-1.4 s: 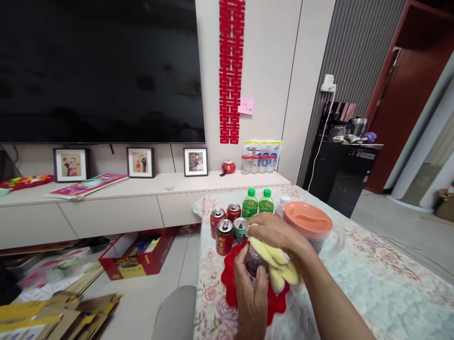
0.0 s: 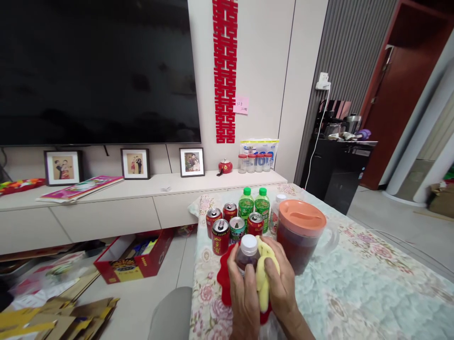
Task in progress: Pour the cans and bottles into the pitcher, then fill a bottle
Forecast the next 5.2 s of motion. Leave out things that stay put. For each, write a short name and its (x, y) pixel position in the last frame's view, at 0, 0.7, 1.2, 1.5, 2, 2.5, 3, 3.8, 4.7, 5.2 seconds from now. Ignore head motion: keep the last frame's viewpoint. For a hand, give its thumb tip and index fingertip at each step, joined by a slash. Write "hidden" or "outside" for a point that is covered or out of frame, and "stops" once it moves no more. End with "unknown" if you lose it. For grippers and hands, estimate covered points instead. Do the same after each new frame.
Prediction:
yellow cloth: (265, 270) (268, 272) (263, 278) (265, 274) (264, 279) (266, 272) (264, 276) (262, 277) (265, 275) (263, 281)
right hand: (268, 259)/(261, 242) (270, 257)/(264, 242) (262, 248)/(253, 257) (265, 252)/(259, 245) (261, 248)/(253, 258) (268, 262)/(262, 241) (263, 251)/(255, 247) (263, 253)/(255, 248) (267, 258)/(261, 244) (262, 248)/(253, 255)

